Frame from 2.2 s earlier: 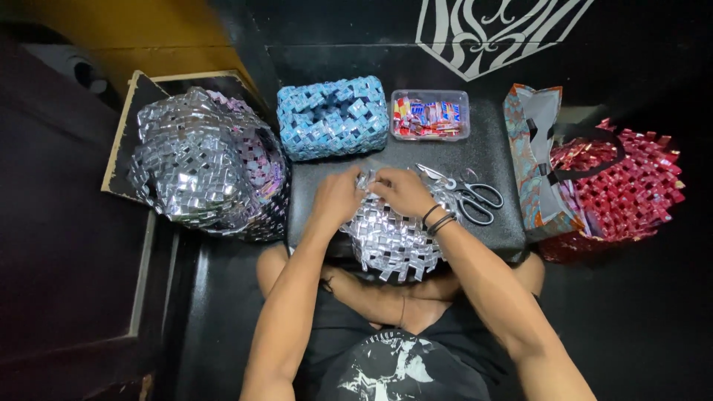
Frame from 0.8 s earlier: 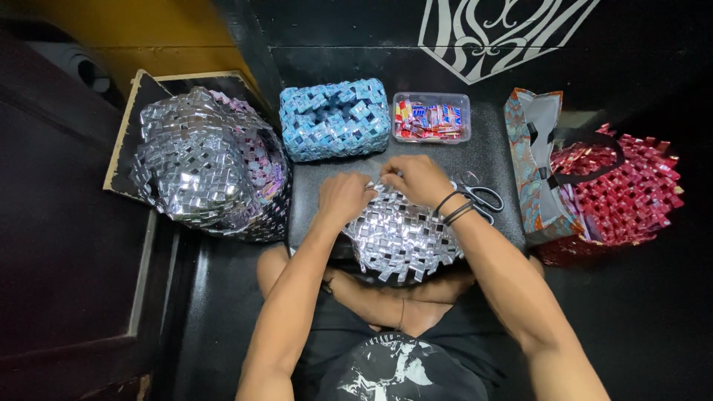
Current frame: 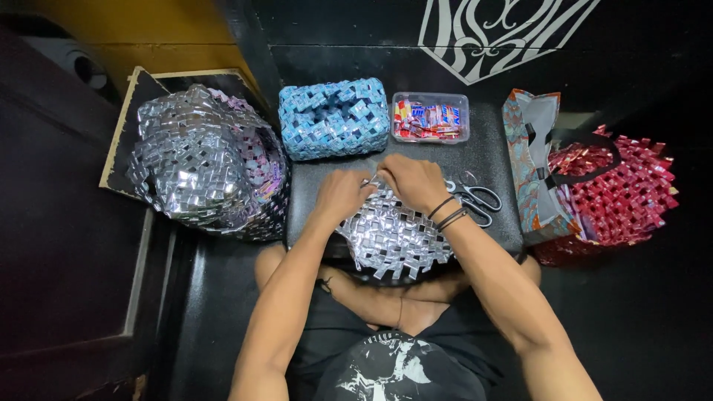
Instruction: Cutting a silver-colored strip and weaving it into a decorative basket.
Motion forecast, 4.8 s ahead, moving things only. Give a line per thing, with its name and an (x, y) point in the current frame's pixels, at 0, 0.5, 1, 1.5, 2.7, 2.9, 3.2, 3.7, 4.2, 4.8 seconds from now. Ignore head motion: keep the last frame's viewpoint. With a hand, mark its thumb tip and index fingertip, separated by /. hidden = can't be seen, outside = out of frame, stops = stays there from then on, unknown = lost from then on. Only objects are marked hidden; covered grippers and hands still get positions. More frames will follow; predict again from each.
left hand: (371, 188)/(370, 183) (369, 191)/(369, 188) (367, 194)/(367, 193) (368, 196)/(358, 200) (374, 193)/(367, 198) (373, 197)/(367, 200) (375, 198)/(370, 193) (374, 200)/(369, 197) (380, 195)/(374, 195) (376, 196)/(368, 200)
right hand: (383, 170)/(386, 172) (383, 187)/(388, 185) (384, 191)/(386, 190) (381, 190)/(382, 189) (385, 189)/(386, 187) (387, 192)/(385, 186) (386, 194)/(387, 183) (380, 183)/(379, 185) (387, 177)/(382, 178) (386, 189)/(389, 188)

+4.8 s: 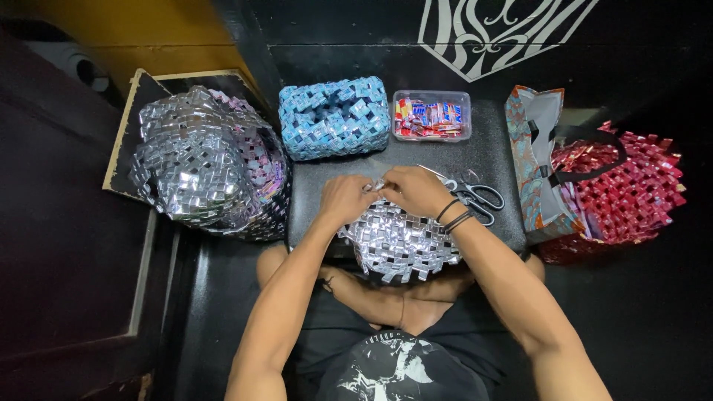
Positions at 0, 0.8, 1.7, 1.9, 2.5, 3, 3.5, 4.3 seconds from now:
left hand: (375, 196)/(367, 199) (378, 197)/(370, 197) (384, 203)/(383, 198) (383, 200)/(384, 199) (384, 199)/(379, 207) (382, 197)/(373, 206) (381, 198)/(379, 205) (383, 197)/(376, 200)

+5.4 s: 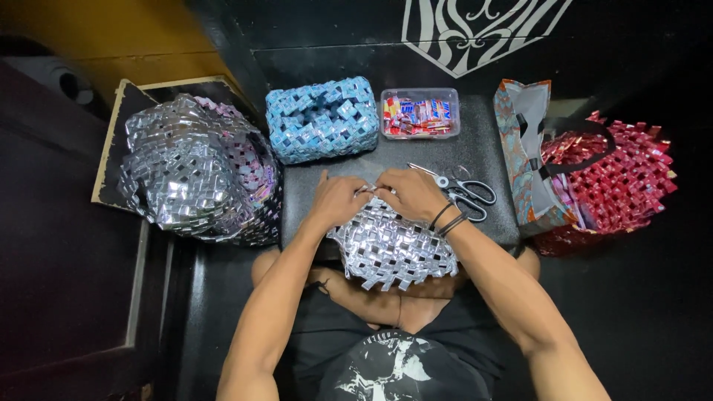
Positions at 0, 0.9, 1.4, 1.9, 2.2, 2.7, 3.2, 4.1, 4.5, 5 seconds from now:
unfinished silver woven basket: (392, 239) (388, 238) (386, 226) (391, 220) stops
red and blue foil wrapper piece: hidden hidden hidden hidden hidden hidden (455, 165) (426, 214) (424, 207) (425, 207)
left hand: (367, 193)/(363, 200) (365, 180)/(365, 178) (338, 158)/(338, 158) (314, 183)/(315, 184) (311, 179)/(312, 182) (314, 180)/(314, 182) (314, 169)/(317, 163) (415, 222)/(408, 217) (415, 208)/(411, 208) (414, 199)/(418, 206)
right hand: (379, 191)/(383, 194) (375, 188)/(379, 190) (376, 179)/(375, 178) (446, 127)/(441, 124) (425, 120)/(428, 118) (425, 110)/(425, 105) (463, 172)/(465, 164) (423, 226)/(422, 213) (427, 214)/(423, 202) (438, 212)/(434, 210)

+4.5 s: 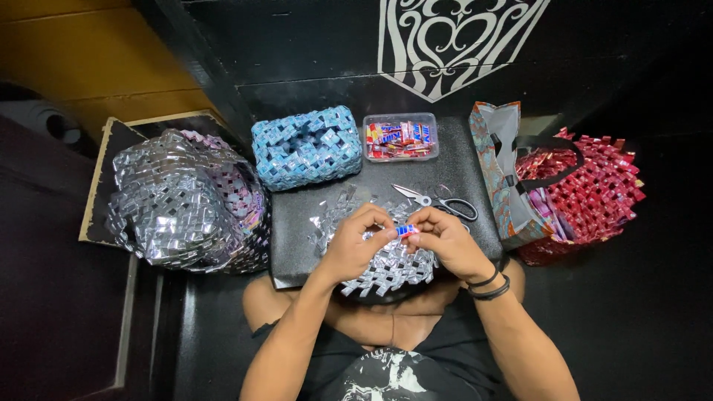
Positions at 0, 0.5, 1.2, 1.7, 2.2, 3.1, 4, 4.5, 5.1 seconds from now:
left hand: (396, 233)/(393, 233) (394, 224)/(399, 230) (404, 240)/(404, 223) (396, 232)/(406, 225) (394, 231)/(395, 224) (400, 245)/(401, 235) (405, 243)/(403, 243) (406, 247)/(405, 244) (396, 237)/(395, 236)
right hand: (409, 238)/(405, 226) (418, 235)/(415, 233) (425, 235)/(420, 240) (404, 249)/(406, 248) (404, 252)/(405, 254) (411, 244)/(409, 239) (408, 245)/(409, 246) (414, 252)/(411, 256) (403, 242)/(400, 246)

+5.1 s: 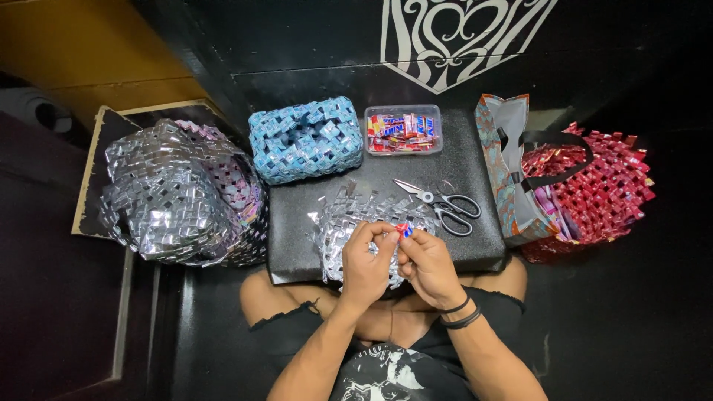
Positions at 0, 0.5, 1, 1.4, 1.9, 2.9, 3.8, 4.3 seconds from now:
left hand: (397, 233)/(396, 232) (393, 236)/(389, 236) (395, 241)/(393, 236) (395, 242)/(392, 239) (391, 241)/(392, 239) (398, 235)/(393, 243) stops
right hand: (404, 237)/(401, 241) (397, 242)/(398, 240) (397, 243)/(397, 247) (399, 244)/(399, 238) (400, 252)/(399, 245) (414, 230)/(407, 235) (406, 234)/(401, 243) (408, 232)/(403, 242)

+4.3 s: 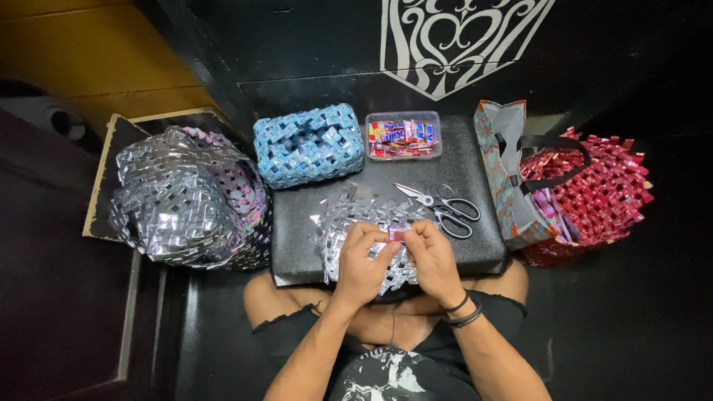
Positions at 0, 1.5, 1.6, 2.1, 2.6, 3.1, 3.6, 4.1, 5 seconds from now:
red and blue foil wrapper piece: (398, 234) (402, 231) (405, 229) (404, 232) (397, 237) (409, 238) (417, 243) (414, 245) (406, 249)
left hand: (400, 243)/(391, 247) (402, 235)/(401, 235) (405, 236)/(402, 235) (404, 249)/(401, 247) (384, 234)/(387, 233) (401, 240)/(397, 248) (413, 254)/(412, 228) (418, 265)/(413, 248) (403, 269)/(401, 253)
right hand: (408, 233)/(403, 243) (411, 234)/(421, 222) (412, 236)/(422, 223) (413, 242)/(421, 226) (398, 249)/(404, 226) (420, 234)/(415, 234) (422, 240)/(420, 232) (416, 235)/(419, 229) (413, 244)/(412, 239)

